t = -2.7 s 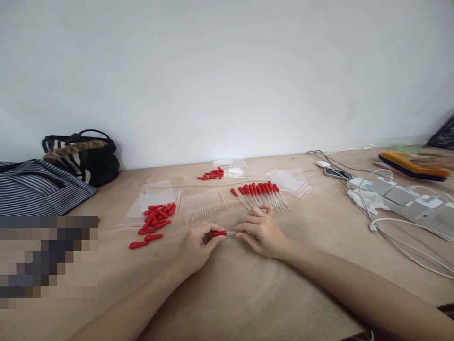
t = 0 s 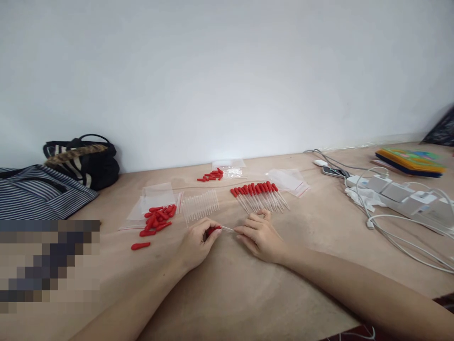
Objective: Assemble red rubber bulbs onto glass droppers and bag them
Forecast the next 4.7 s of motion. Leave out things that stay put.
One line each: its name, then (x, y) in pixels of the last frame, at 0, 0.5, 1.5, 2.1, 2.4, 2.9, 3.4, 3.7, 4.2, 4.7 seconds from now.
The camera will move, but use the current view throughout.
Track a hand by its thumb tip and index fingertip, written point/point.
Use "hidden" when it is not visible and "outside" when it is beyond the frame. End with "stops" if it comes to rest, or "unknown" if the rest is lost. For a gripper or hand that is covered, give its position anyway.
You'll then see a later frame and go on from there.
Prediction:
red rubber bulb: (214, 229) (216, 236) (218, 243) hidden hidden hidden hidden hidden hidden hidden
clear glass dropper tube: (231, 230) (234, 234) (235, 237) (252, 200) hidden hidden hidden hidden hidden hidden
red rubber bulb: (140, 245) (140, 245) (140, 245) (140, 245) (140, 245) (146, 244) (209, 234) (209, 233) (219, 230) (218, 229)
clear glass dropper tube: hidden hidden hidden hidden hidden hidden (215, 196) (224, 194) (236, 229) (235, 230)
left hand: (219, 229)/(220, 232) (221, 236)/(224, 238) (227, 241)/(226, 246) (186, 237)/(183, 235) (125, 250)/(138, 242) (142, 246)/(145, 246) (211, 237)/(214, 238) (214, 234)/(216, 237) (224, 231)/(224, 231) (223, 231)/(224, 231)
right hand: (239, 235)/(235, 234) (247, 233)/(238, 236) (246, 235)/(240, 240) (254, 204)/(252, 209) (247, 199)/(248, 204) (226, 198)/(228, 199) (217, 197)/(220, 197) (229, 200)/(230, 202) (244, 235)/(241, 236) (244, 235)/(241, 237)

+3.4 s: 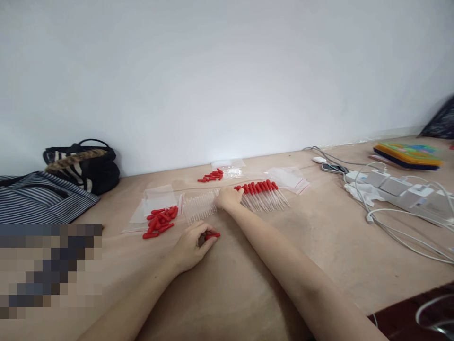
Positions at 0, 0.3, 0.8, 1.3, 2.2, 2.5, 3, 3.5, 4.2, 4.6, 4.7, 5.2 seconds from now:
red rubber bulb: (212, 234) (212, 233) (222, 229) (221, 228) (223, 235) (223, 237) (222, 233) (224, 234) (256, 188) hidden hidden hidden
clear glass dropper tube: (216, 196) (226, 194) (238, 228) (237, 229) (239, 233) (239, 234) (239, 230) (240, 232) (265, 193) hidden hidden hidden
left hand: (214, 237)/(217, 238) (216, 234)/(219, 236) (226, 230)/(226, 231) (226, 230)/(226, 230) (229, 236)/(230, 237) (230, 238)/(231, 239) (229, 236)/(229, 229) (228, 235)/(228, 235) (217, 230)/(216, 219) (211, 232)/(211, 228) (200, 234)/(198, 231) (165, 230)/(163, 230)
right hand: (218, 197)/(222, 197) (230, 200)/(231, 202) (247, 234)/(243, 235) (246, 234)/(244, 236) (249, 232)/(245, 236) (246, 233)/(242, 237) (244, 230)/(241, 232) (244, 231)/(241, 234) (266, 194)/(264, 199) (263, 192)/(263, 195) (260, 191)/(261, 192) (221, 197)/(225, 198)

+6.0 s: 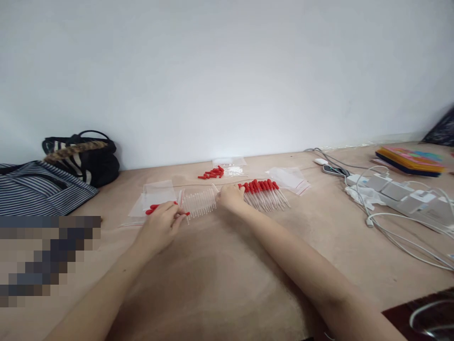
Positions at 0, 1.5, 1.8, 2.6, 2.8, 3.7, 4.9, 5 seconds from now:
red rubber bulb: (184, 214) (219, 232) (220, 235) (221, 236) (223, 236) (222, 233) hidden hidden
clear glass dropper tube: (216, 190) (237, 233) (239, 233) (238, 234) (239, 235) (239, 232) hidden hidden
left hand: (184, 214)/(184, 218) (224, 234)/(226, 232) (225, 238)/(227, 230) (230, 242)/(230, 229) (228, 238)/(230, 237) (228, 238)/(229, 236) (139, 238)/(147, 235) (140, 235)/(145, 234)
right hand: (219, 195)/(222, 195) (244, 238)/(240, 239) (249, 234)/(241, 237) (247, 233)/(240, 236) (246, 232)/(241, 236) (245, 233)/(241, 237) (252, 190)/(251, 192) (227, 197)/(229, 199)

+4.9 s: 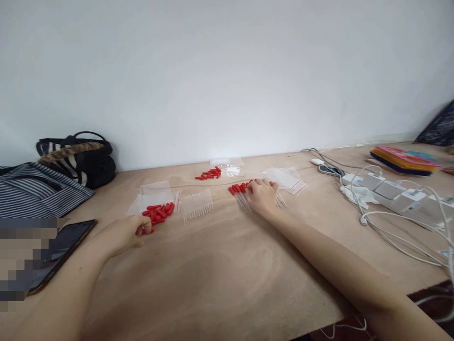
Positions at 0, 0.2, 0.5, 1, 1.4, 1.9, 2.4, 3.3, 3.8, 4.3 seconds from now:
red rubber bulb: (145, 230) (146, 231) (146, 231) (148, 234) (215, 233) (218, 230) (217, 231) (217, 239) stops
clear glass dropper tube: hidden hidden (209, 196) (220, 193) (247, 223) (236, 231) (234, 231) stops
left hand: (136, 240)/(144, 237) (136, 238)/(141, 236) (143, 234)/(147, 234) (150, 233)/(147, 236) (214, 234)/(219, 234) (221, 232)/(224, 234) (221, 234)/(224, 230) (225, 241)/(227, 238) (223, 237)/(224, 235) (225, 240)/(229, 234)
right hand: (249, 190)/(248, 192) (224, 198)/(226, 200) (210, 197)/(215, 198) (221, 199)/(225, 204) (256, 227)/(250, 226) (244, 233)/(241, 235) (247, 235)/(231, 231) stops

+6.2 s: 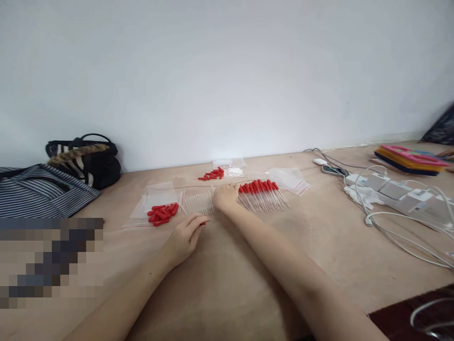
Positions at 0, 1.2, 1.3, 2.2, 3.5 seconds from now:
red rubber bulb: (202, 223) (218, 229) stops
left hand: (204, 226)/(210, 223) (223, 231)/(223, 230) (223, 231)/(223, 230) (227, 237)/(226, 236) (229, 239)/(226, 230)

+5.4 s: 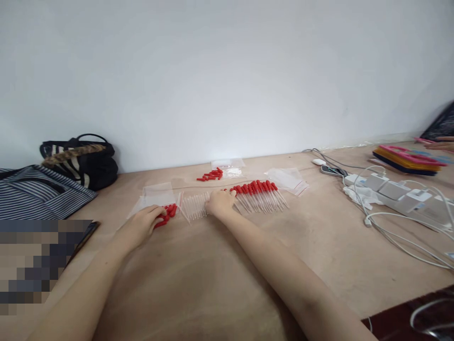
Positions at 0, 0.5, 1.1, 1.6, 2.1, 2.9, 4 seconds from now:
red rubber bulb: (160, 216) (207, 224) (220, 235) (219, 230) (219, 230) (220, 238) (228, 208)
clear glass dropper tube: (208, 200) (215, 191) (243, 227) (239, 226) (236, 230) (238, 236) (242, 213)
red rubber bulb: (161, 224) (174, 237) stops
left hand: (165, 218)/(166, 221) (205, 234)/(210, 234) (223, 236)/(227, 238) (224, 233)/(225, 233) (225, 232)/(226, 229) (228, 240)/(230, 237) (207, 229)/(204, 218)
right hand: (210, 202)/(213, 200) (219, 198)/(222, 200) (254, 228)/(252, 229) (249, 226)/(250, 229) (244, 235)/(239, 235) (249, 236)/(237, 237) (245, 215)/(245, 219)

